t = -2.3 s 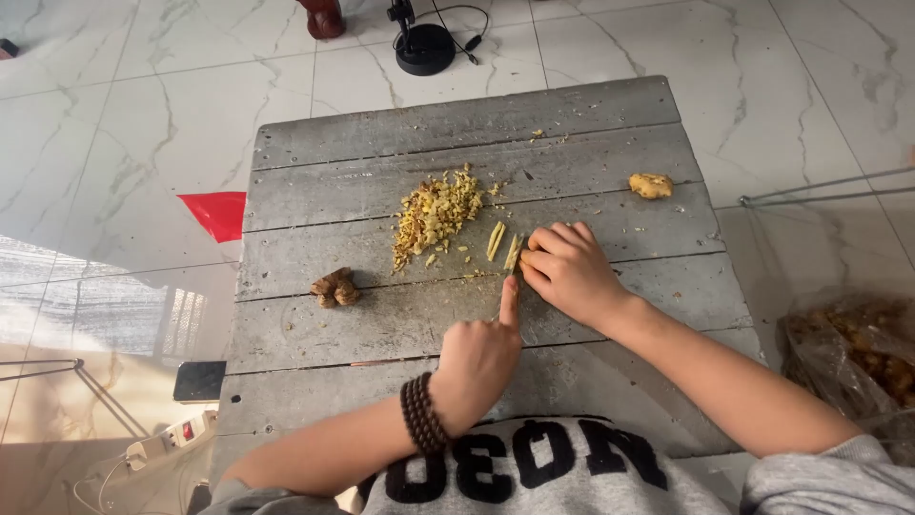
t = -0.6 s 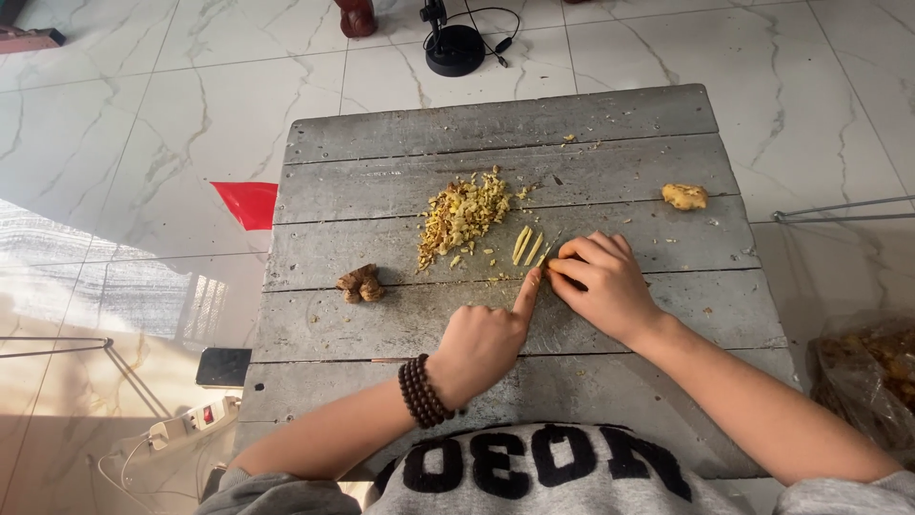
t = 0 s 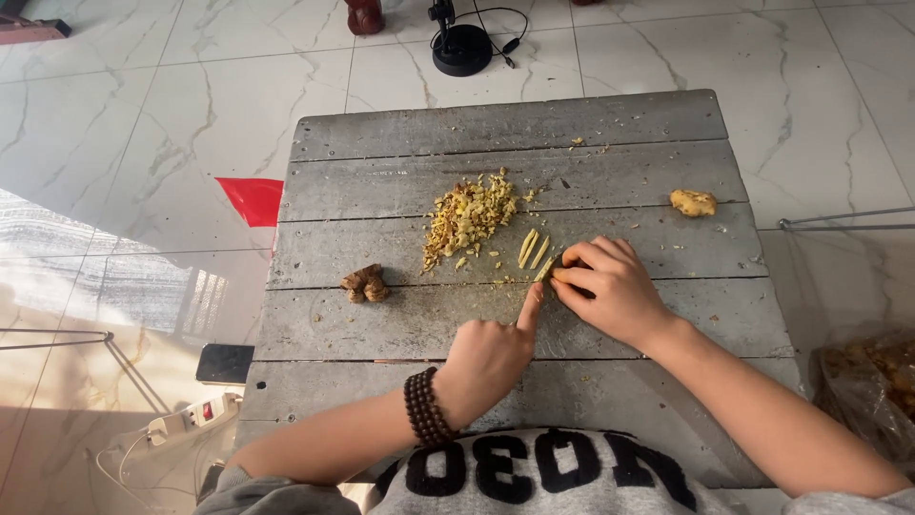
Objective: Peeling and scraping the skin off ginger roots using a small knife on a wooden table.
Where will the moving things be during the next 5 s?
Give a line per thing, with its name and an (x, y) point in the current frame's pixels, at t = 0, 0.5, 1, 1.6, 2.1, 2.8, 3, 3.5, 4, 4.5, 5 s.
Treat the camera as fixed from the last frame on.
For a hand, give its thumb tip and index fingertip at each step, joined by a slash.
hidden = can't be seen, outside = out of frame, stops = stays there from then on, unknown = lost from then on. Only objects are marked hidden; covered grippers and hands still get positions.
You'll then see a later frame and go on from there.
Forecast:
small knife with orange handle: (545, 276) (549, 260) (515, 233) (508, 247) (520, 257) (516, 258) (519, 259) (527, 258) (530, 255) (531, 247) (538, 250)
left hand: (504, 344)/(532, 294) (506, 321)/(536, 273) (491, 301)/(505, 246) (487, 308)/(499, 260) (500, 323)/(516, 274) (499, 326)/(510, 275) (497, 327)/(512, 274) (495, 326)/(517, 278) (497, 330)/(521, 277) (500, 320)/(522, 263) (501, 324)/(528, 267)
right hand: (556, 278)/(560, 280) (557, 277)/(562, 280) (544, 255)/(545, 242) (548, 265)/(555, 244) (570, 258)/(562, 252) (557, 264)/(551, 255) (554, 264)/(549, 258) stops

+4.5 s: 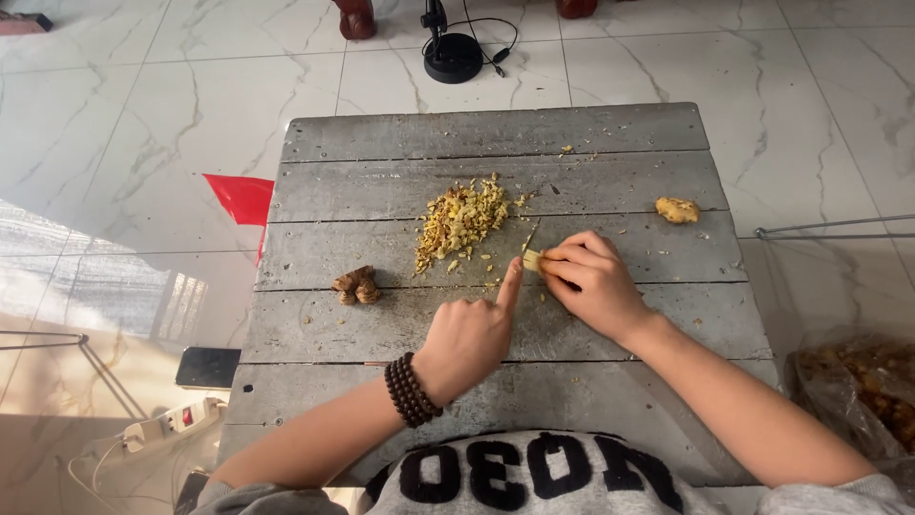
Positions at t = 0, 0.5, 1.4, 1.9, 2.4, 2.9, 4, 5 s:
left hand: (492, 322)/(514, 266) (493, 326)/(520, 270) (493, 323)/(517, 264) (506, 309)/(528, 253) (497, 323)/(520, 265) (503, 318)/(522, 267) (481, 299)/(505, 270) (501, 312)/(522, 267)

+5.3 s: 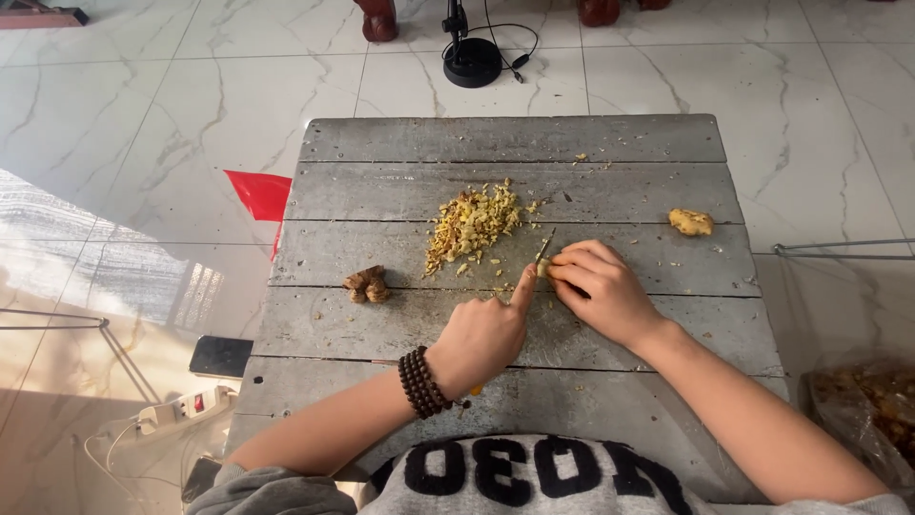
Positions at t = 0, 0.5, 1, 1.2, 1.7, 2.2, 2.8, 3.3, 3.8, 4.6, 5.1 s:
small knife with orange handle: (539, 257) (538, 257) (538, 263) (537, 268) (536, 251) (538, 261) (523, 246) (539, 263) (538, 264) (542, 264) (524, 257)
left hand: (508, 324)/(529, 275) (503, 325)/(526, 271) (507, 328)/(529, 277) (505, 336)/(525, 285) (502, 313)/(523, 265) (503, 327)/(527, 276) (504, 314)/(515, 261) (508, 332)/(528, 281) (501, 330)/(524, 280) (504, 333)/(531, 277) (495, 327)/(516, 274)

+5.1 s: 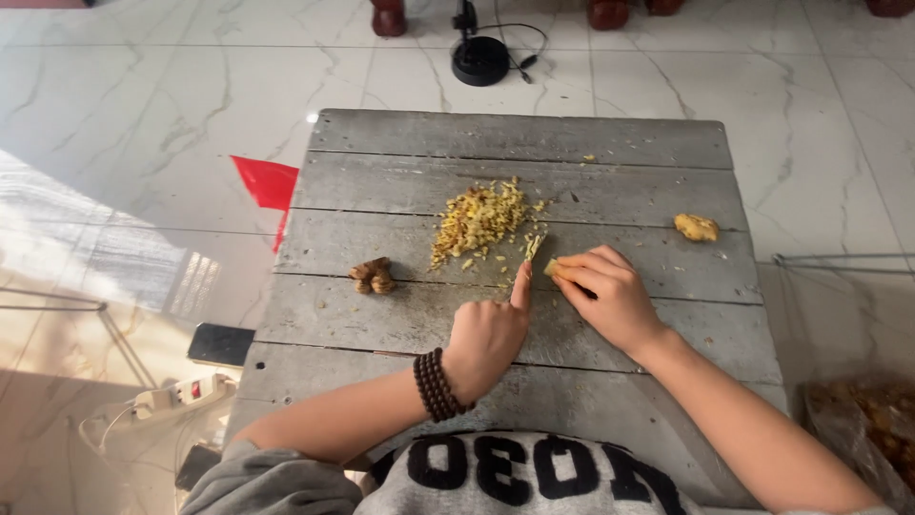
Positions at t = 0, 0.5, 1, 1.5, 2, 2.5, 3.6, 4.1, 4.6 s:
small knife with orange handle: (530, 253) (542, 264) (547, 263) (542, 277) (552, 265) (555, 262) (547, 269) (529, 239) (516, 236)
left hand: (499, 322)/(521, 271) (509, 335)/(531, 280) (506, 329)/(535, 277) (498, 347)/(527, 296) (515, 327)/(540, 282) (511, 318)/(543, 274) (499, 332)/(534, 286) (496, 305)/(521, 256) (488, 287)/(504, 241)

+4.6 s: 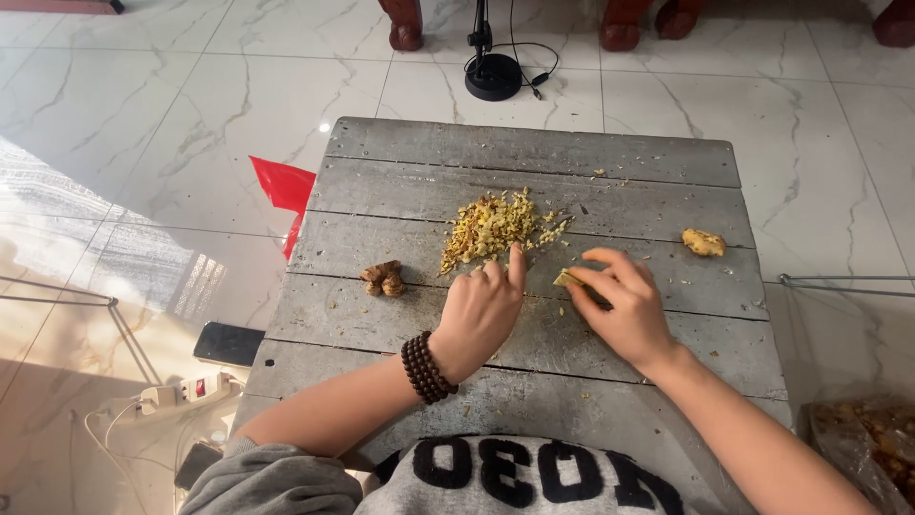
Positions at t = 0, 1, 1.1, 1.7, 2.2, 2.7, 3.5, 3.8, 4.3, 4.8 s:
small knife with orange handle: (526, 243) (501, 152) (547, 186) (550, 253) (554, 264) (559, 275) (561, 281) (555, 272) (553, 267) (563, 274)
left hand: (498, 292)/(514, 248) (460, 233)/(486, 160) (484, 254)/(524, 190) (500, 312)/(537, 260) (507, 317)/(540, 272) (512, 333)/(544, 285) (521, 341)/(552, 294) (522, 334)/(546, 289) (514, 326)/(541, 278) (513, 339)/(547, 291)
right hand: (569, 281)/(570, 272) (538, 233)/(525, 212) (561, 241)/(551, 215) (576, 283)/(578, 273) (573, 280)/(573, 267) (569, 282)/(567, 280) (569, 286)/(566, 285) (569, 283)/(566, 282) (572, 282)/(569, 281) (577, 285)/(574, 277)

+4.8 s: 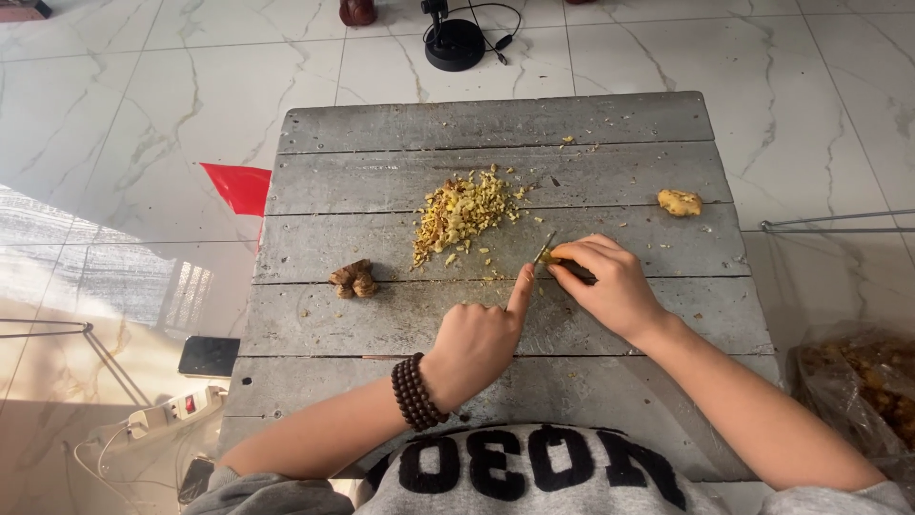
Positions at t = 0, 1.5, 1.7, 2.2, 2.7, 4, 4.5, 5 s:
small knife with orange handle: (539, 256) (526, 245) (542, 256) (547, 251) (523, 234) (543, 251) (549, 258) (525, 251)
left hand: (494, 328)/(524, 275) (490, 315)/(516, 259) (501, 322)/(530, 268) (508, 315)/(534, 266) (492, 303)/(513, 254) (505, 319)/(530, 264) (508, 322)/(536, 274) (488, 324)/(514, 271)
right hand: (556, 264)/(551, 257) (552, 282)/(546, 267) stops

